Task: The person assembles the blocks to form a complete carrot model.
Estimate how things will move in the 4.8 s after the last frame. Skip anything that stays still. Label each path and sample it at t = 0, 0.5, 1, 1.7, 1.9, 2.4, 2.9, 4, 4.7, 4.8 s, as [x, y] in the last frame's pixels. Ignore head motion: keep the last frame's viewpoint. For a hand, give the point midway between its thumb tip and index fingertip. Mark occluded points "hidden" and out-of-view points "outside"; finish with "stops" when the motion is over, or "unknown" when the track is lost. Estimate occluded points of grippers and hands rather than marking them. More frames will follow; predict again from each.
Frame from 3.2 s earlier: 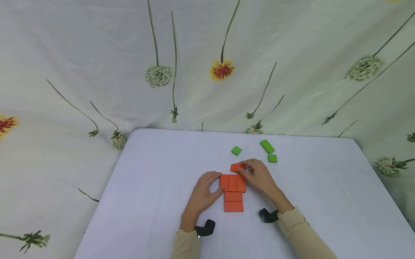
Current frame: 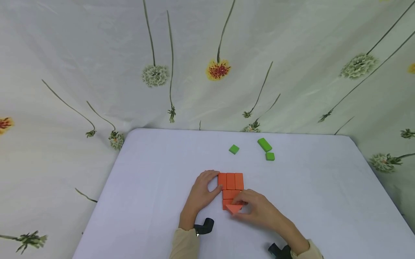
green rectangular block: [265, 145] [265, 145] [265, 145] [265, 145] [265, 145] [265, 145] [265, 145] [264, 145] [255, 146] [253, 147]
right hand: [225, 210] [223, 214] [223, 213] [229, 189] [233, 180] [245, 165] [252, 153] [258, 146] [251, 148] [249, 149]

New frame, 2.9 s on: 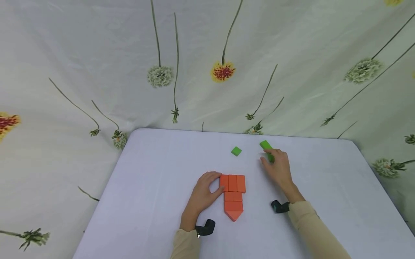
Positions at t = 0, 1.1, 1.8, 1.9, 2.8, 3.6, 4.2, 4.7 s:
green rectangular block: [267, 147] [267, 148] [258, 149] [256, 149] [242, 163] [234, 171] stops
right hand: [255, 155] [261, 148] [253, 150] [251, 151] [237, 164] [230, 171] [230, 170] [231, 162]

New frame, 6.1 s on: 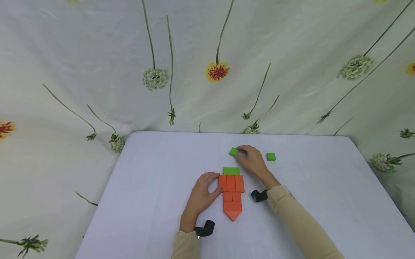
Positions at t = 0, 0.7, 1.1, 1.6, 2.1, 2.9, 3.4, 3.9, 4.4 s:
green square block: [234, 152] [225, 160] [222, 162] stops
right hand: [228, 152] [219, 159] [217, 160] [217, 161] [225, 158] [243, 154] [256, 152] [261, 154] [257, 155]

